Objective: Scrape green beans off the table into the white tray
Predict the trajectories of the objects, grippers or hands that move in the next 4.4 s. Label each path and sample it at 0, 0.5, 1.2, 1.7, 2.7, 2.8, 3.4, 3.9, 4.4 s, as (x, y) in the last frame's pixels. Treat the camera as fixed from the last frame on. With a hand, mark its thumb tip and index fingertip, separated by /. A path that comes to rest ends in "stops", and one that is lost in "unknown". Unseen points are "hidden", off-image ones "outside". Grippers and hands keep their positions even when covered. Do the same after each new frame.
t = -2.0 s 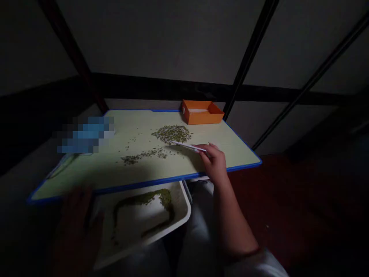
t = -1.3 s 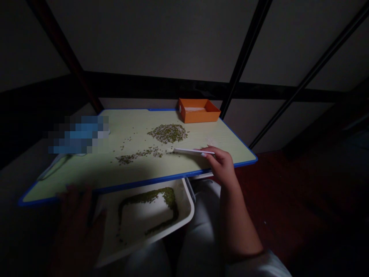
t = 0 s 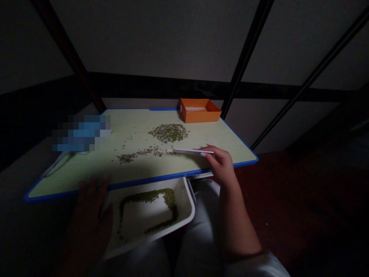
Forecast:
white plastic scraper card: (193, 151) (193, 154) (192, 153) (193, 154) (204, 148) (207, 151) (187, 157) (169, 169) (201, 150)
right hand: (201, 153)/(197, 154) (200, 155)/(196, 156) (199, 155)/(194, 156) (201, 155)/(197, 156) (216, 146)/(212, 147) (219, 144)/(217, 143) (199, 148)/(196, 144) (181, 159)/(177, 153) (213, 143)/(211, 139)

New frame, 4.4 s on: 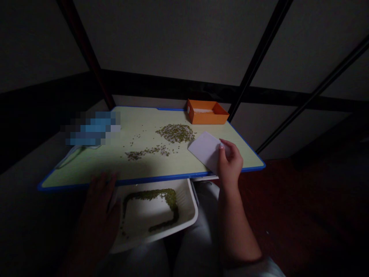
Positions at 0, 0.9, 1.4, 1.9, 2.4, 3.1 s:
white plastic scraper card: (209, 152) (189, 150) (193, 157) (194, 153) (196, 153) (197, 155)
right hand: (221, 146)/(219, 142) (200, 142)/(197, 138) (206, 148)/(203, 144) (207, 146)/(205, 142) (209, 145)/(206, 141) (210, 149)/(207, 144)

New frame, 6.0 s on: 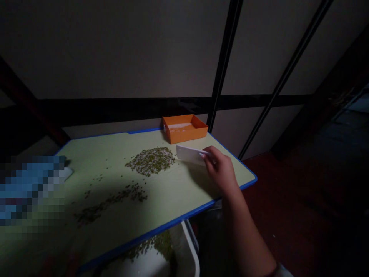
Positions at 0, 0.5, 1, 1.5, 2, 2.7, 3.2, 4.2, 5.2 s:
white plastic scraper card: (194, 156) (188, 174) (170, 206) (142, 242) (169, 199) (171, 195) (165, 192) (173, 205) (176, 211)
right hand: (202, 155)/(200, 158) (199, 174)/(195, 176) (184, 210)/(176, 212) (166, 248)/(150, 250) (184, 202)/(177, 204) (183, 200)/(178, 201) (178, 194)/(174, 197) (187, 203)/(188, 208) (189, 208)/(192, 214)

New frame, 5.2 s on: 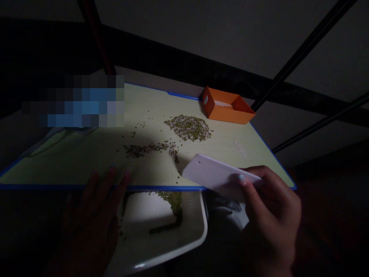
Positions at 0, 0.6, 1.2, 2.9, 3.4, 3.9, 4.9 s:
white plastic scraper card: (219, 177) (213, 179) (216, 179) hidden (215, 185) (181, 199) (202, 151)
right hand: (237, 180)/(238, 186) (229, 180)/(231, 187) (231, 183)/(232, 186) unknown

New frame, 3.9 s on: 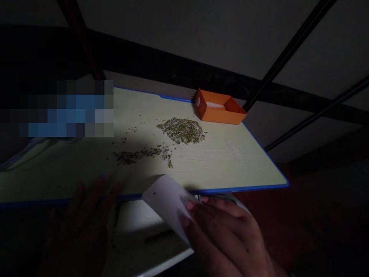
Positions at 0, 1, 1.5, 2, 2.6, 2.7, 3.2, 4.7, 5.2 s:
white plastic scraper card: (173, 208) (194, 155) (232, 147) (208, 164) (202, 179) (207, 169) (191, 178) (202, 177) (202, 176)
right hand: (208, 238)/(186, 223) (194, 174)/(189, 155) (235, 157)/(231, 144) (225, 176)/(220, 175) (218, 190)/(211, 189) (223, 184)/(218, 184) (209, 199)/(200, 188) (221, 191)/(211, 190) (219, 192)/(210, 191)

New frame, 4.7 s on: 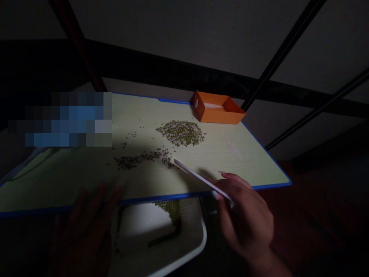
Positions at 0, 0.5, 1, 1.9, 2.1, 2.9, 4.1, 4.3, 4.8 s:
white plastic scraper card: (201, 179) (201, 178) (190, 181) (205, 156) (222, 149) (194, 172) (204, 187) (195, 200) (201, 178)
right hand: (221, 193)/(210, 193) (219, 194)/(209, 193) (208, 202)/(196, 190) (216, 172)/(209, 162) (229, 162)/(224, 153) (211, 180)/(203, 180) (218, 190)/(212, 192) (217, 201)/(207, 204) (217, 185)/(212, 186)

